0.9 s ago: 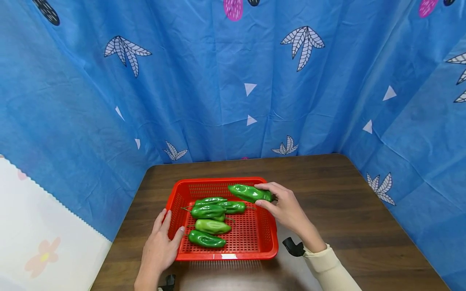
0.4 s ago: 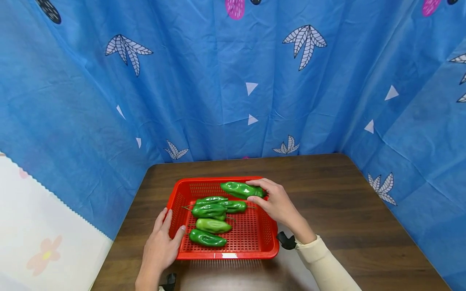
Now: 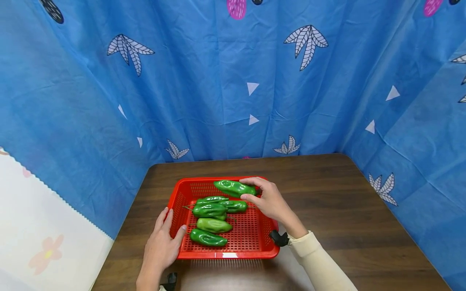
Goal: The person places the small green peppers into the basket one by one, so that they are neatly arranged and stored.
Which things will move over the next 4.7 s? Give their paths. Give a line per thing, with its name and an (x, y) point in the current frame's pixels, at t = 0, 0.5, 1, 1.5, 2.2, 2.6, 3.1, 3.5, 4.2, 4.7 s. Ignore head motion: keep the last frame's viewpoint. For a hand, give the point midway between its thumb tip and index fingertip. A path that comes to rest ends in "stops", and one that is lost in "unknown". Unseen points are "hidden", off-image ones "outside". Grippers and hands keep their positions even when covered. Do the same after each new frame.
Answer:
glossy green pepper: (235, 189) (222, 188) (213, 191) (208, 193) (207, 201) (207, 206) (208, 216) (207, 222) (208, 225) (207, 225)
right hand: (239, 191) (226, 191) (217, 194) (213, 197) (210, 205) (209, 209) (209, 218) (208, 224) (210, 227) (210, 228)

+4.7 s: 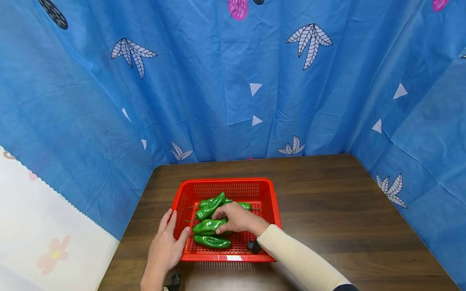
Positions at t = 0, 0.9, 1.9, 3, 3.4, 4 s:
right hand: (213, 230) (211, 223) (210, 210) (231, 185) (248, 182) (278, 183)

